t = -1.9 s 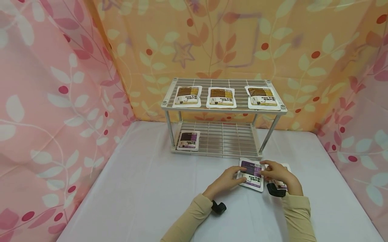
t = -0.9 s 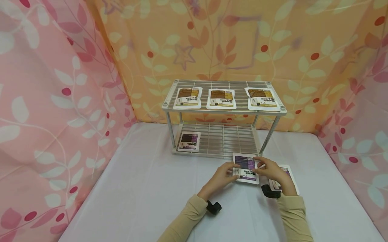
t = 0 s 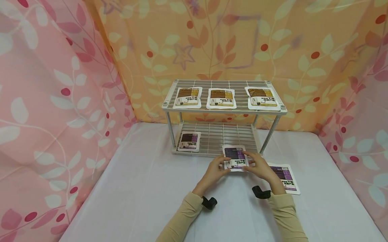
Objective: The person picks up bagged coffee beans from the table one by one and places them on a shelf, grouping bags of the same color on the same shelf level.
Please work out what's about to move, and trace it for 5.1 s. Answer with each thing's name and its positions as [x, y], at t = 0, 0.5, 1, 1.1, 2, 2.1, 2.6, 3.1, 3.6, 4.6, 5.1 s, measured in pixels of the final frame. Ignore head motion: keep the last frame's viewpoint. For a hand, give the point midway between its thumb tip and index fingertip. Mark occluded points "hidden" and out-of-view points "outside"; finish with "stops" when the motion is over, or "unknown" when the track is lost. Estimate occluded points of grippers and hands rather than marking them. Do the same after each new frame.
purple and white coffee bag: [235, 158] [230, 153] [225, 149] [224, 148] [218, 144] stops
left hand: [230, 166] [225, 162] [219, 157] [218, 156] [211, 151] [211, 150] [214, 150] [216, 151] [220, 150] [239, 158] [248, 164]
right hand: [243, 161] [237, 159] [233, 157] [232, 156] [225, 152] [224, 152] [223, 151] [223, 151] [228, 153] [253, 154] [271, 156]

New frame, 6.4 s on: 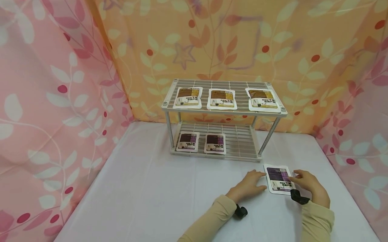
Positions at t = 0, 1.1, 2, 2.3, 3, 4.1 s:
purple and white coffee bag: [279, 179] [278, 179] [268, 175] [265, 172] [258, 169] [248, 162]
left hand: [267, 182] [273, 184] [261, 178] [257, 176] [250, 174] [241, 169]
right hand: [293, 176] [289, 181] [279, 177] [275, 176] [269, 174] [258, 167]

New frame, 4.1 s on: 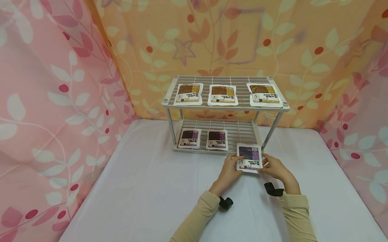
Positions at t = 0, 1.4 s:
purple and white coffee bag: [250, 158] [245, 143]
left hand: [243, 165] [240, 151]
right hand: [260, 163] [252, 151]

